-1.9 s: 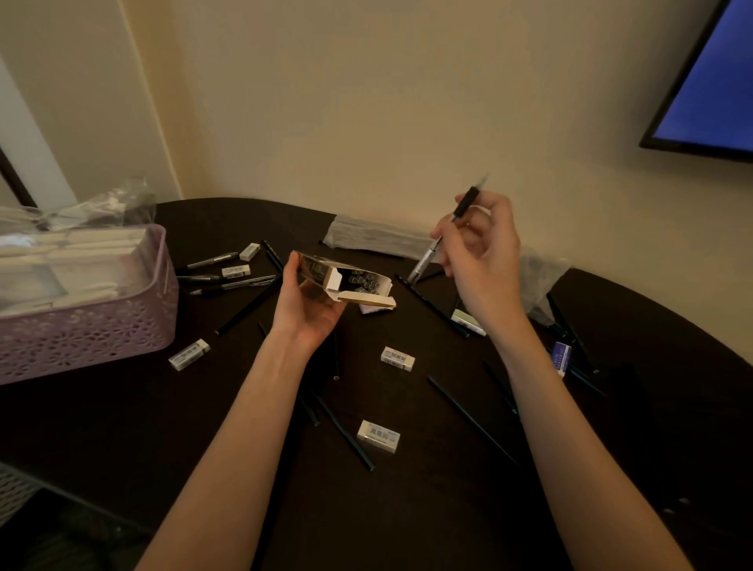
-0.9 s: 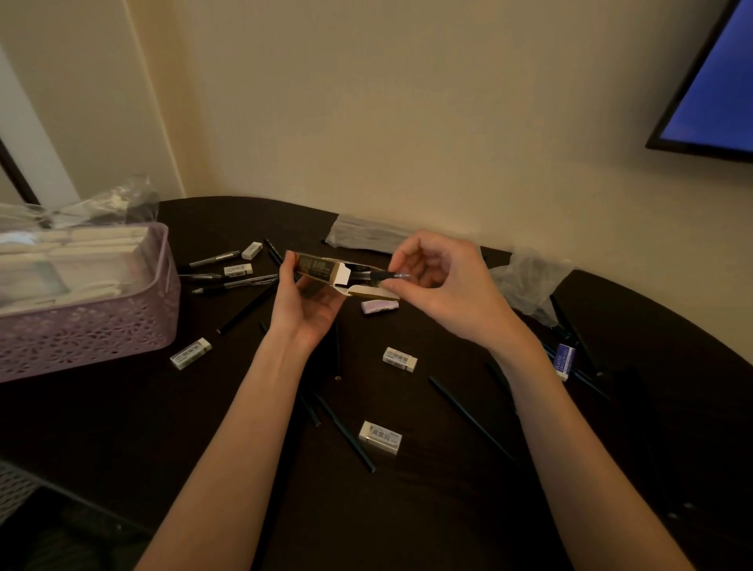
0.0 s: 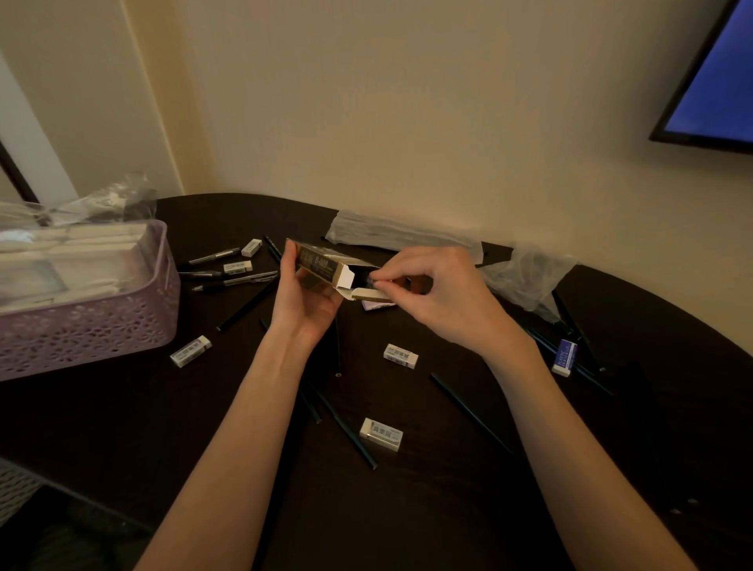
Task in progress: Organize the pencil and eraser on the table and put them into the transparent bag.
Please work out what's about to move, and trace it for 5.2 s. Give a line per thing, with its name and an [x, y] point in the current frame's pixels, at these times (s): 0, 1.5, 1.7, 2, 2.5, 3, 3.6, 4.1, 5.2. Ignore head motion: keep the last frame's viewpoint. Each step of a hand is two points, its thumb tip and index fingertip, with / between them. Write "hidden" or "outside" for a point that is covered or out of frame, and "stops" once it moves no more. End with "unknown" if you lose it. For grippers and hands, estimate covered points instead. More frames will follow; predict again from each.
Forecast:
black and gold pen box: [334, 271] [258, 238] [248, 268] [226, 299] [224, 307] [235, 329] [236, 343] [249, 350] [249, 358]
clear pen with black grip: [237, 281] hidden hidden [253, 273] [232, 227] [319, 228] [234, 350] [224, 362] [199, 399]
left hand: [301, 243]/[328, 254] [205, 229]/[242, 240] [189, 251]/[231, 261] [173, 278]/[208, 292] [161, 284]/[196, 301] [179, 305]/[204, 323] [198, 306]/[240, 326] [219, 307]/[260, 322] [231, 304]/[273, 326]
right hand: [378, 284]/[366, 273] [322, 274]/[314, 274] [277, 271]/[276, 272] [259, 278]/[260, 269] [272, 257]/[268, 249] [296, 245]/[270, 265] [236, 352]/[214, 340] [219, 370]/[198, 345] [228, 398]/[207, 375]

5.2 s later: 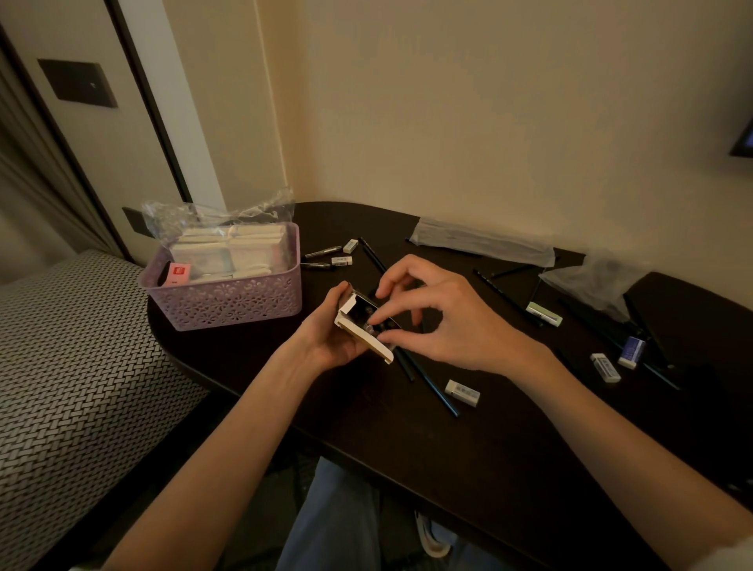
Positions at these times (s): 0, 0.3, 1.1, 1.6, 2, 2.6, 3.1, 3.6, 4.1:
black and gold pen box: [364, 325] [367, 327] [339, 326] [306, 317] [306, 312] [324, 314] [333, 315] stops
clear pen with black grip: [315, 265] [315, 265] [315, 265] [312, 263] [312, 255] [374, 224] [336, 285] [336, 301] hidden
left hand: [356, 284]/[380, 304] [356, 288]/[383, 308] [327, 295]/[343, 316] [305, 291]/[326, 302] [299, 284]/[322, 299] [305, 287]/[329, 308] [325, 289]/[347, 303] stops
right hand: [379, 334]/[366, 318] [367, 327]/[356, 319] [363, 266]/[360, 266] [315, 266]/[316, 260] [318, 260]/[321, 264] [358, 229]/[350, 233] [329, 290]/[315, 283] [336, 304]/[322, 294] [336, 316]/[322, 306]

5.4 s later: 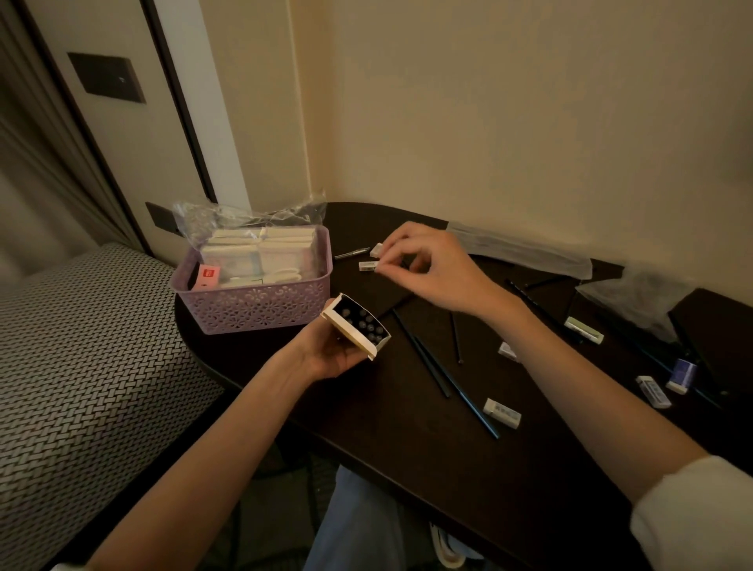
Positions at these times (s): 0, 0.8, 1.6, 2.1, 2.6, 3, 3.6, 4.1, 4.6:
black and gold pen box: [356, 325] [327, 319] [385, 319] [425, 335] [433, 344] [433, 338] [427, 330] [420, 332] [417, 330]
clear pen with black grip: [352, 253] [339, 253] [469, 226] [470, 308] [470, 330] [469, 313] [460, 315] hidden hidden
left hand: [344, 299]/[366, 321] [329, 298]/[353, 305] [368, 292]/[389, 312] [408, 308]/[426, 327] [417, 313]/[434, 332] [415, 311]/[430, 330] [404, 306]/[416, 324] [394, 305]/[402, 321] [391, 305]/[400, 324]
right hand: [377, 269]/[374, 269] [348, 259]/[343, 257] [471, 215]/[466, 210] [460, 316]/[448, 304] [462, 334]/[459, 319] [468, 313]/[454, 298] [468, 315]/[454, 306] [450, 316]/[438, 310] [440, 314]/[428, 307]

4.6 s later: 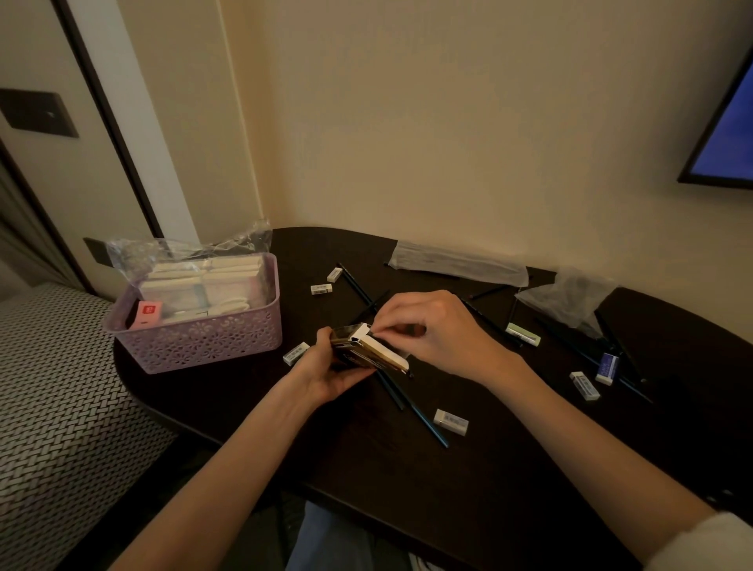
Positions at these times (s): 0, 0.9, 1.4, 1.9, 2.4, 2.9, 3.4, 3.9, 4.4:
black and gold pen box: [367, 348] [360, 318] [384, 292] [380, 286] [381, 311] [390, 332] [372, 363] stops
long translucent bag: [458, 264] [458, 264] [456, 262] [444, 216] [411, 281] [417, 288] stops
left hand: [339, 326]/[352, 344] [331, 305]/[349, 319] [355, 278]/[369, 294] [354, 275]/[372, 288] [357, 291]/[376, 305] [378, 313]/[406, 337] [325, 278]/[339, 299] [343, 322]/[348, 303] [346, 316]/[357, 318]
right hand: [377, 332]/[367, 326] [403, 279]/[392, 275] [474, 289]/[466, 287] [478, 231]/[466, 221] [442, 281]/[423, 280] [374, 355]/[369, 308] [361, 352]/[355, 322] [375, 352]/[399, 316] [387, 325]/[397, 305]

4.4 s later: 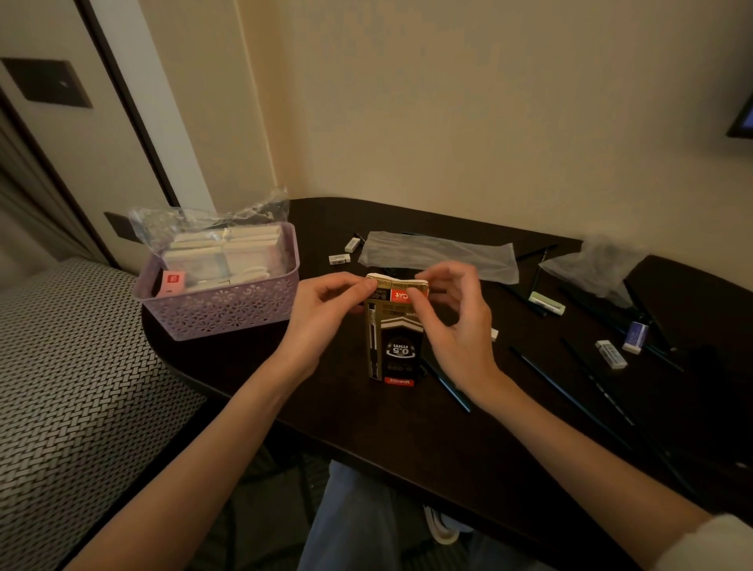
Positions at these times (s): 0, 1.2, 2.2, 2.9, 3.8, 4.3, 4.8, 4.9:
black and gold pen box: [395, 331] [403, 342] [421, 361] [431, 370] [447, 368] [458, 353] [412, 299] [386, 273]
left hand: [370, 282]/[381, 283] [387, 311]/[393, 294] [428, 348]/[417, 286] [454, 353]/[439, 297] [458, 351]/[450, 316] [474, 396]/[441, 324] [418, 345]/[387, 280] [386, 321]/[362, 257]
right hand: [411, 291]/[421, 270] [422, 282]/[408, 269] [423, 314]/[415, 286] [440, 319]/[416, 290] [449, 330]/[437, 282] [457, 323]/[467, 254] [421, 272]/[435, 238] [407, 244]/[420, 221]

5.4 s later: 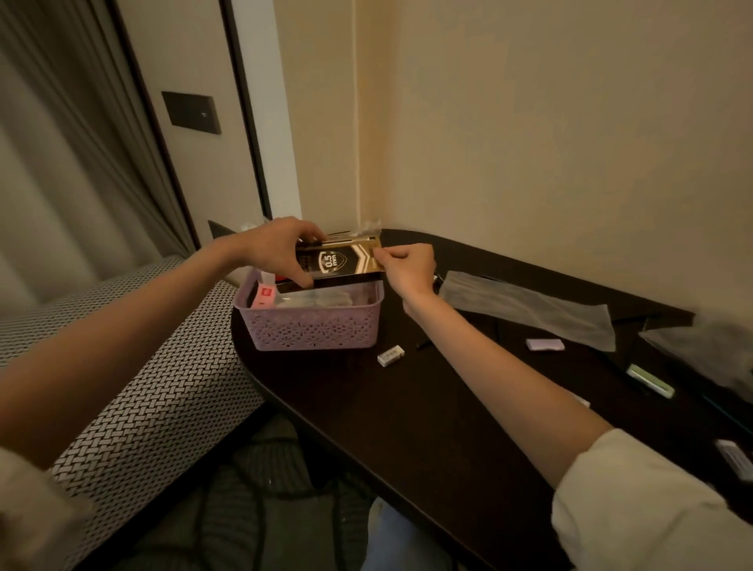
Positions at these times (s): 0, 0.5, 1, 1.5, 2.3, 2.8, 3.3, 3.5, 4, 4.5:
black and gold pen box: [335, 261] [303, 291] [300, 296] [311, 297] stops
long translucent bag: [527, 307] [527, 307] [527, 307] [527, 307] [527, 309] [521, 306] [529, 329] [518, 340] [471, 385] [399, 385]
left hand: [312, 283]/[327, 243] [278, 301]/[302, 272] [277, 298]/[293, 286] [314, 282]/[317, 262] [495, 328]/[510, 294] [508, 309]/[508, 310] [514, 329]/[516, 326] [519, 372]/[509, 341] [543, 437]/[527, 332] [460, 407]/[450, 334]
right hand: [376, 250]/[377, 252] [345, 282]/[348, 284] [336, 288]/[340, 283] [399, 271]/[396, 262] [611, 333]/[630, 315] [594, 323]/[604, 313] [607, 301]/[598, 306] [600, 317]/[593, 322] [576, 373]/[577, 379] [506, 341]/[499, 315]

